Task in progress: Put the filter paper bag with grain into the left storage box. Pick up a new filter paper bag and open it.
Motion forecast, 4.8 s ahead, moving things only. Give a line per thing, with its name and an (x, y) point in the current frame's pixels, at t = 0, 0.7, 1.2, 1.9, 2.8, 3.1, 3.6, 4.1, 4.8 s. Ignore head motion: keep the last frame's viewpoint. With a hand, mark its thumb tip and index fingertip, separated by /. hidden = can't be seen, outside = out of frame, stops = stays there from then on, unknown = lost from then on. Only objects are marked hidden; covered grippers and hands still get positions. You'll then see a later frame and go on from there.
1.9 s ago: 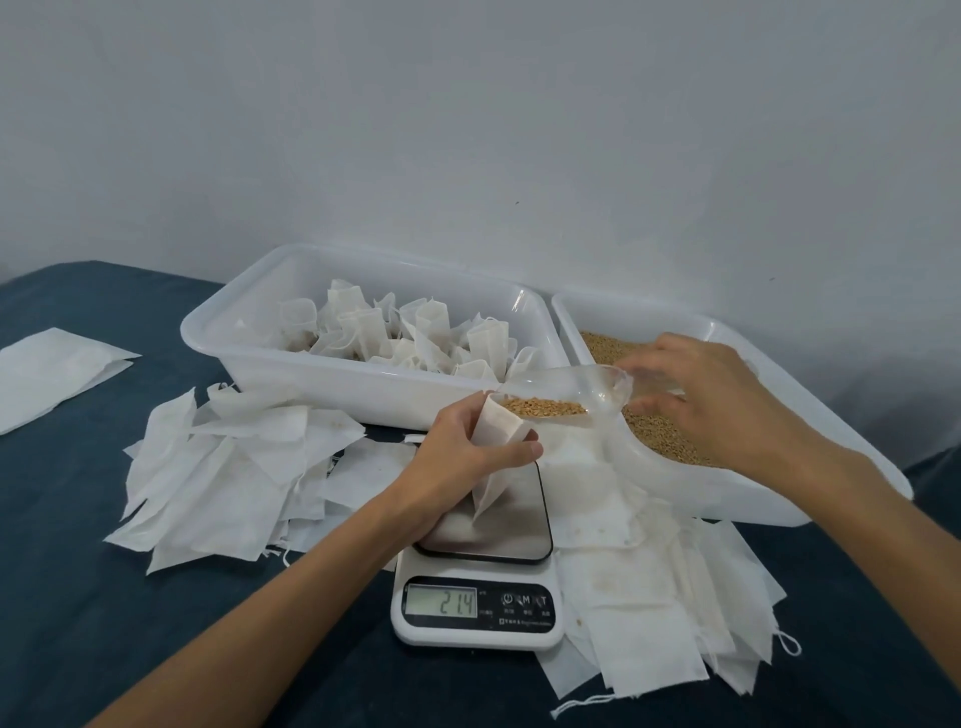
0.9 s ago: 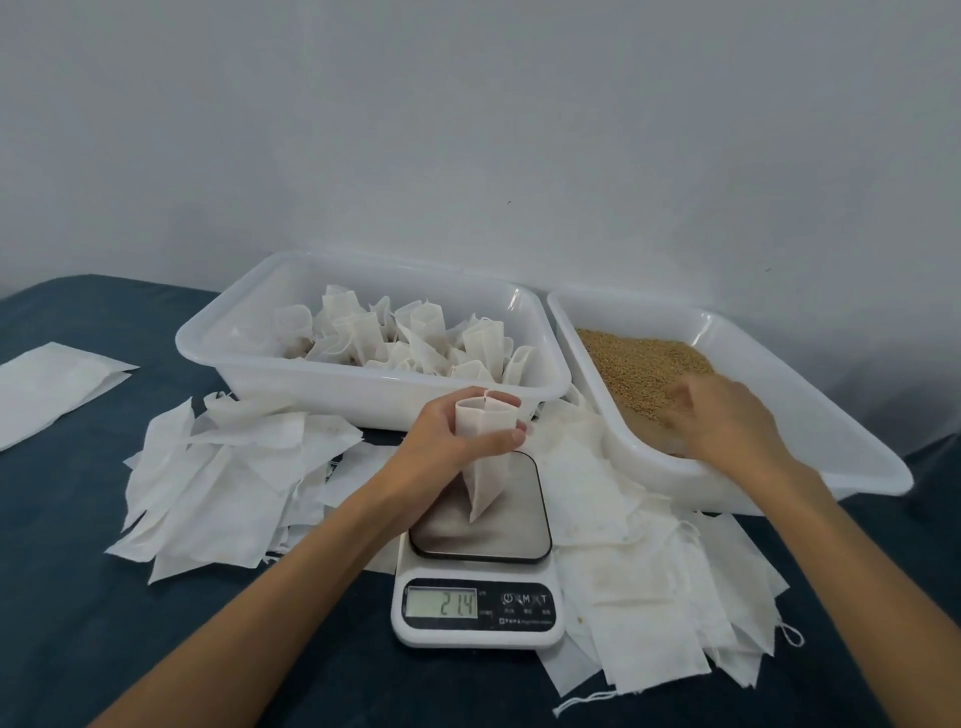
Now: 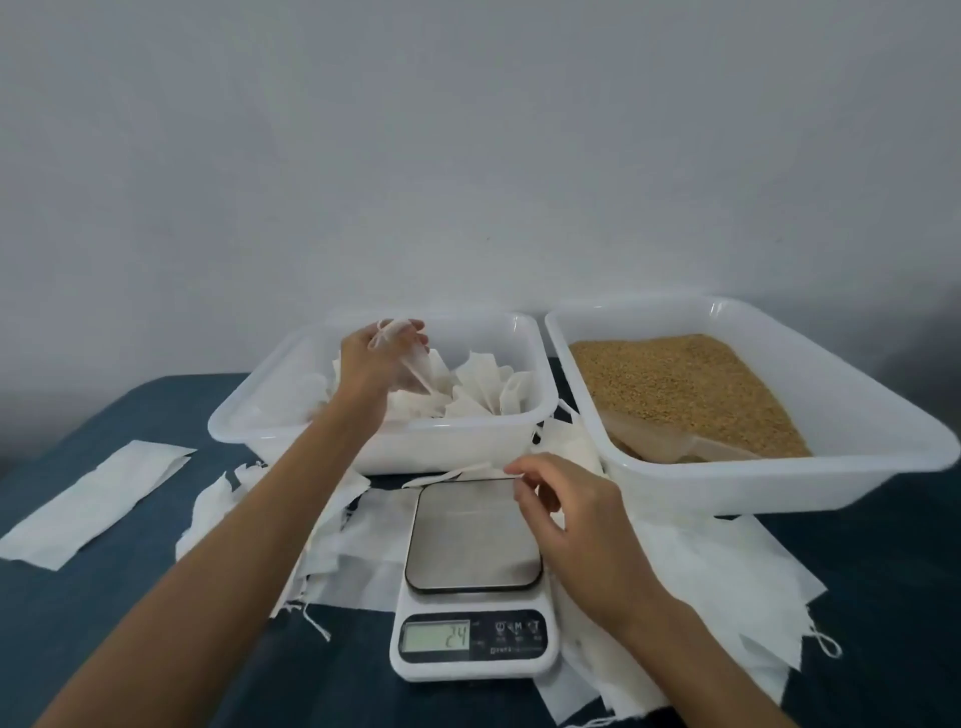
white filter paper bag: hidden hidden hidden (489, 456) (513, 477) (522, 469) (520, 470) (526, 461) (515, 459)
left hand: (412, 334)/(420, 334) (440, 389)/(445, 385) (447, 456)/(443, 462) (478, 440)/(498, 447) (515, 491)/(498, 500) (531, 479)/(506, 479) (520, 469)/(515, 485) (519, 474)/(528, 472) (503, 472)/(511, 455)
right hand: (518, 485)/(503, 472) (578, 432)/(555, 423) (563, 449)/(543, 434) (530, 468)/(530, 479) (526, 462)/(535, 470) (538, 470)/(550, 467) (531, 471)/(533, 475) (528, 459)/(542, 485) (541, 451)/(545, 456)

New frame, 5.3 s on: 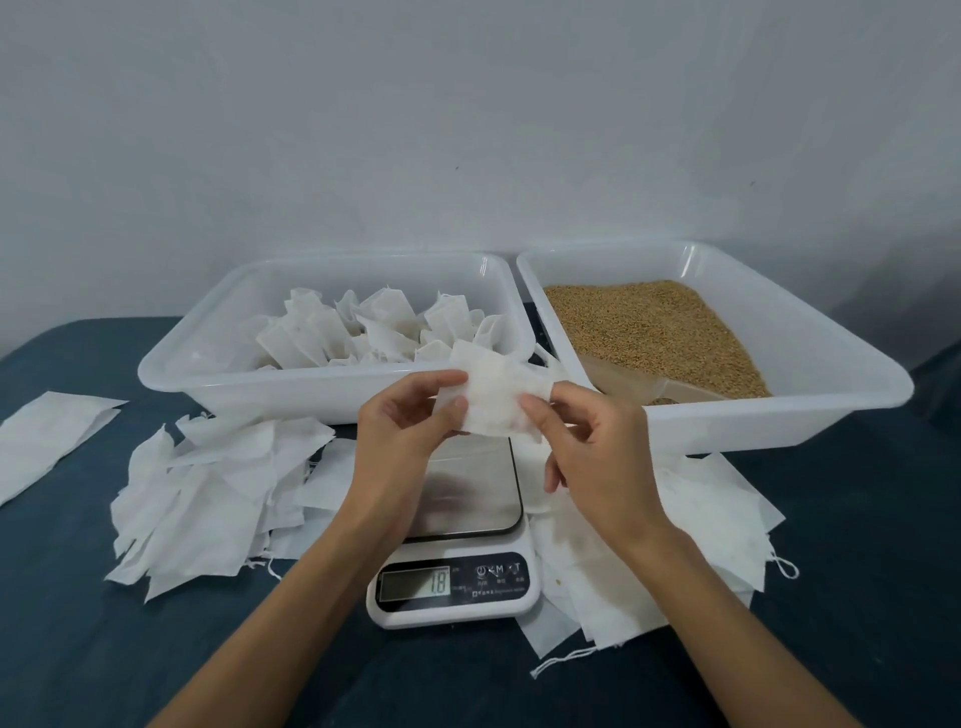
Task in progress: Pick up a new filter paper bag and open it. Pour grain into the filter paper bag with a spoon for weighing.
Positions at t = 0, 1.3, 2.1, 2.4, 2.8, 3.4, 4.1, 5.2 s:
clear plastic scoop: (646, 386) hidden (641, 381) (652, 370) (640, 353) (652, 346) (618, 321) (542, 350)
white filter paper bag: (497, 392) (495, 439) (469, 393) (453, 419) (450, 419) (451, 418) (456, 418) (467, 423)
left hand: (464, 402)/(468, 379) (536, 460)/(523, 392) (518, 375)/(506, 373) (506, 397)/(483, 378) (496, 400)/(480, 399) (501, 401)/(481, 387) (502, 407)/(490, 390) (513, 415)/(498, 396)
right hand: (525, 397)/(541, 439) (470, 396)/(500, 432) (661, 400)/(674, 393) (675, 381)/(682, 374) (666, 358)/(690, 357) (686, 353)/(693, 347) (653, 342)/(653, 344) (596, 339)/(568, 322)

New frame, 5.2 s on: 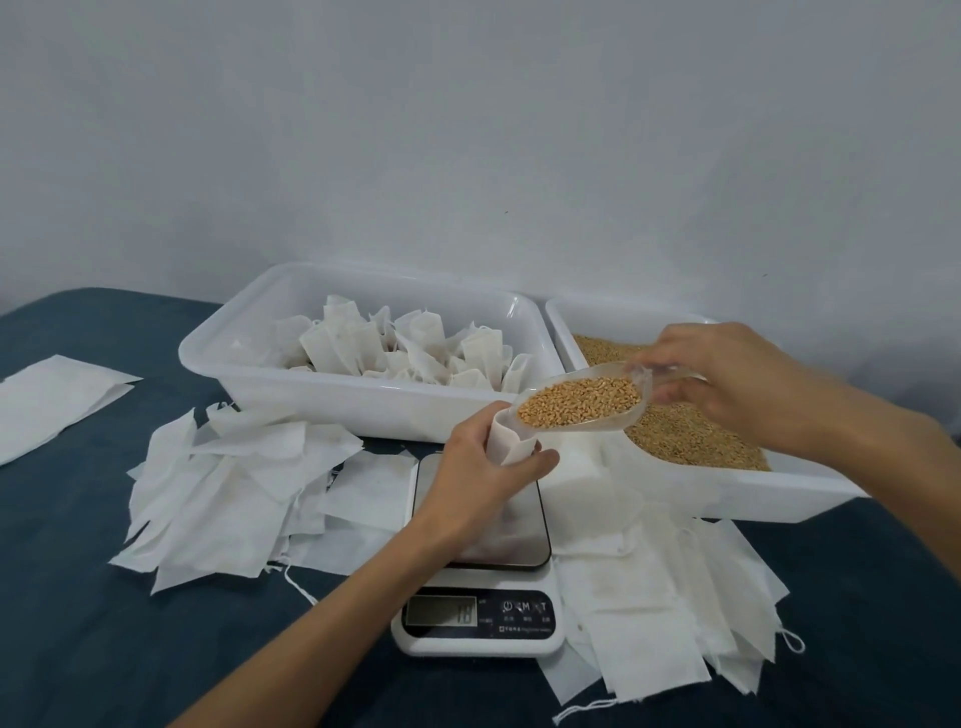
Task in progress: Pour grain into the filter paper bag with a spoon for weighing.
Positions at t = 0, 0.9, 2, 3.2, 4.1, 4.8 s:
clear plastic scoop: (601, 396) (599, 398) (590, 398) (582, 396) stops
left hand: (555, 454)/(544, 433) (557, 457)/(547, 427) (557, 457)/(544, 427) (536, 467)/(531, 431) stops
right hand: (645, 394)/(618, 374) (648, 392)/(620, 374) (640, 387)/(614, 370) (629, 388)/(602, 369) stops

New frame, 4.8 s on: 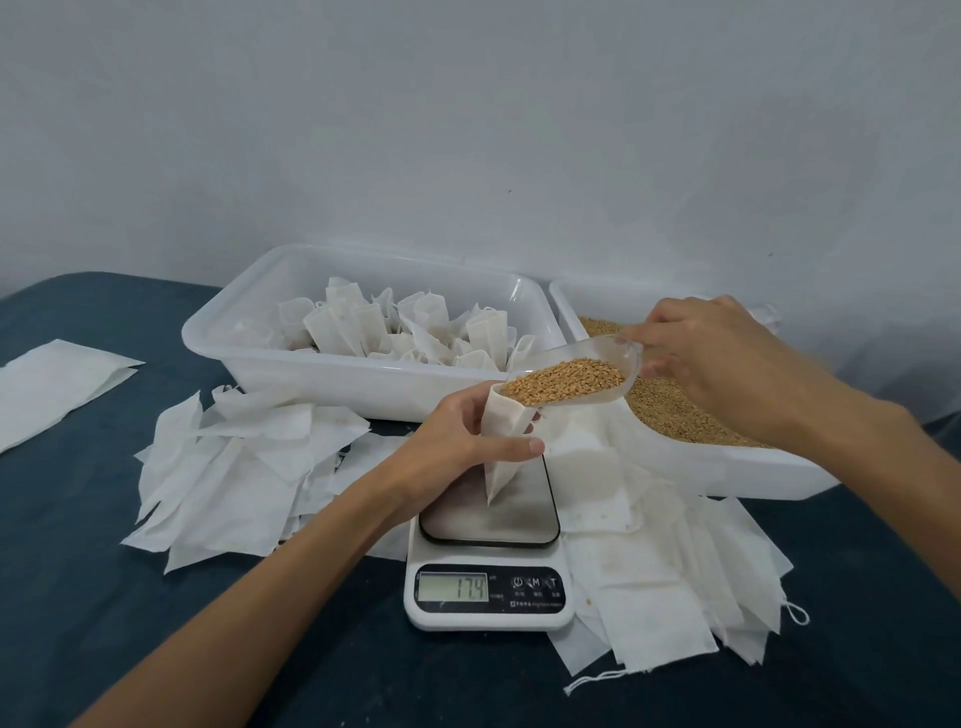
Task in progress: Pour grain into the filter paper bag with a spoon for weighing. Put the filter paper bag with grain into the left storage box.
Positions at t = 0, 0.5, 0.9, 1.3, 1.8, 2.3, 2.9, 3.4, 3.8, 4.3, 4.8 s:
clear plastic scoop: (589, 374) (588, 372) (588, 373) (588, 373) (590, 376) (590, 375) (590, 373) (589, 374) (600, 373) (683, 409) (717, 431)
white filter paper bag: (506, 437) (505, 437) (505, 438) (504, 438) (504, 437) (505, 439) (504, 439) (503, 438) (500, 436) (502, 437) (464, 366)
left hand: (546, 444)/(542, 404) (544, 444)/(540, 404) (547, 445)/(539, 410) (545, 445)/(539, 410) (544, 442)/(540, 408) (544, 442)/(540, 409) (544, 444)/(537, 413) (545, 443)/(537, 413) (539, 435)/(536, 400) (539, 427)/(542, 401) (471, 325)/(495, 334)
right hand: (646, 359)/(609, 341) (645, 358)/(609, 334) (642, 361)/(609, 335) (643, 363)/(610, 335) (642, 367)/(611, 345) (646, 379)/(616, 352) (651, 367)/(615, 339) (646, 365)/(612, 345) (650, 387)/(635, 382) (708, 429)/(721, 428) (571, 416)/(559, 408)

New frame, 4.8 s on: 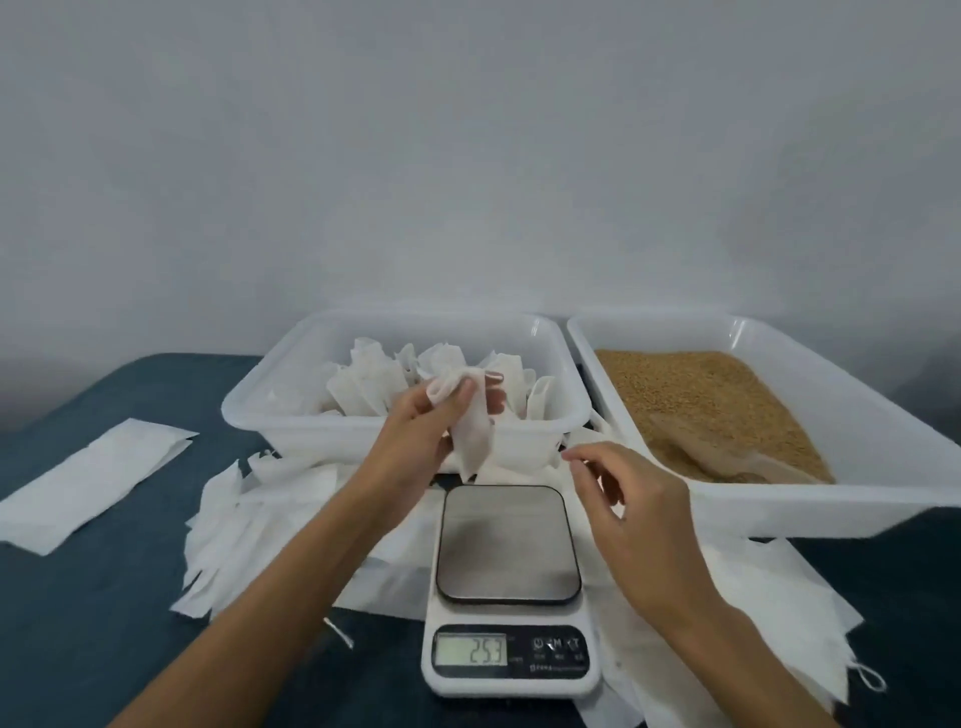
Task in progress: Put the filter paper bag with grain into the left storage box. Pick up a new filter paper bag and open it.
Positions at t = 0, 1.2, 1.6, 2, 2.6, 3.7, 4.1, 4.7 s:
white filter paper bag: hidden (645, 546) (624, 533) (561, 474) (564, 487) (589, 463) (571, 465) (572, 464)
left hand: (471, 381)/(497, 386) (643, 578)/(627, 542) (617, 518)/(617, 525) (539, 453)/(544, 468) (568, 487)/(560, 470) (549, 447)/(553, 464) (536, 479)/(556, 460) (541, 478)/(553, 449)
right hand: (579, 464)/(566, 457) (687, 414)/(676, 400) (675, 419)/(668, 401) (589, 471)/(590, 459) (554, 490)/(565, 480) (602, 456)/(591, 450) (598, 459)/(613, 470) (612, 453)/(620, 454)

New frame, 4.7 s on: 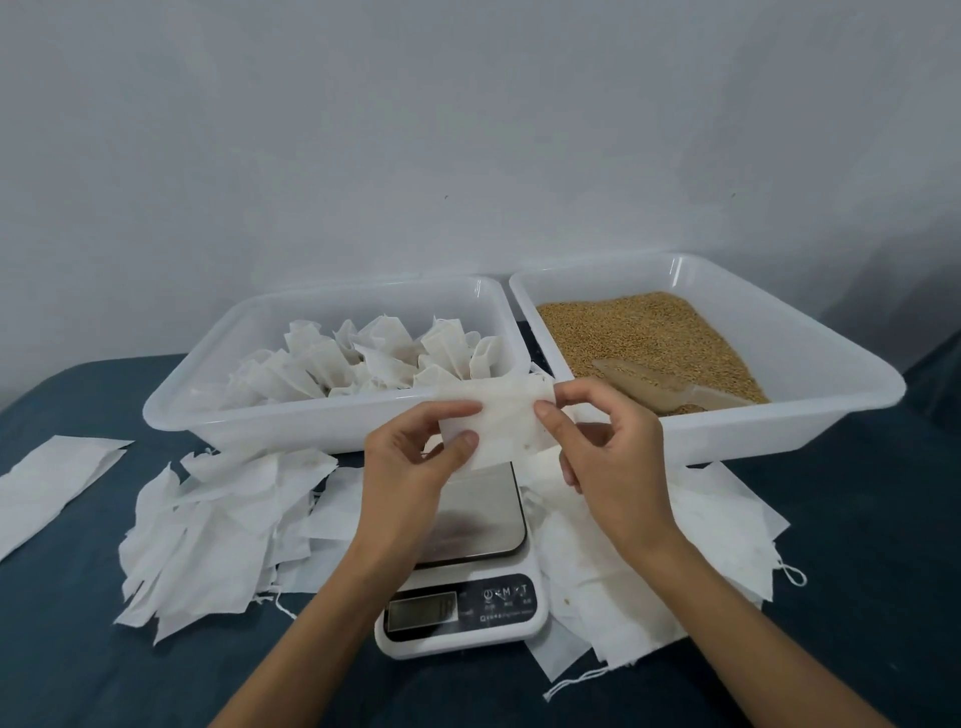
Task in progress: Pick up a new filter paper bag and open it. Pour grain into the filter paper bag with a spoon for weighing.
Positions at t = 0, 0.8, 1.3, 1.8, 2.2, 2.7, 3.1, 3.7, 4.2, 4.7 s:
clear plastic scoop: (661, 387) (661, 387) (661, 387) (661, 387) (661, 387) (661, 387) (648, 385) (686, 330) (651, 342) (644, 331)
white filter paper bag: (499, 419) (496, 421) (498, 421) (502, 437) (478, 447) (459, 447) (449, 444) (436, 439) (440, 439) (447, 444)
left hand: (478, 437)/(483, 407) (456, 421)/(462, 398) (453, 429)/(457, 402) (463, 410)/(463, 392) (511, 464)/(508, 418) (500, 437)/(481, 400) (490, 438)/(475, 411) (475, 426)/(460, 403) (479, 432)/(464, 408) (486, 437)/(472, 415)
right hand: (542, 403)/(549, 403) (525, 408)/(534, 436) (520, 416)/(563, 462) (526, 414)/(574, 460) (433, 390)/(494, 444) (575, 335)/(587, 341) (680, 405)/(698, 399) (756, 302)/(743, 307) (683, 343)/(693, 337) (680, 344)/(688, 348)

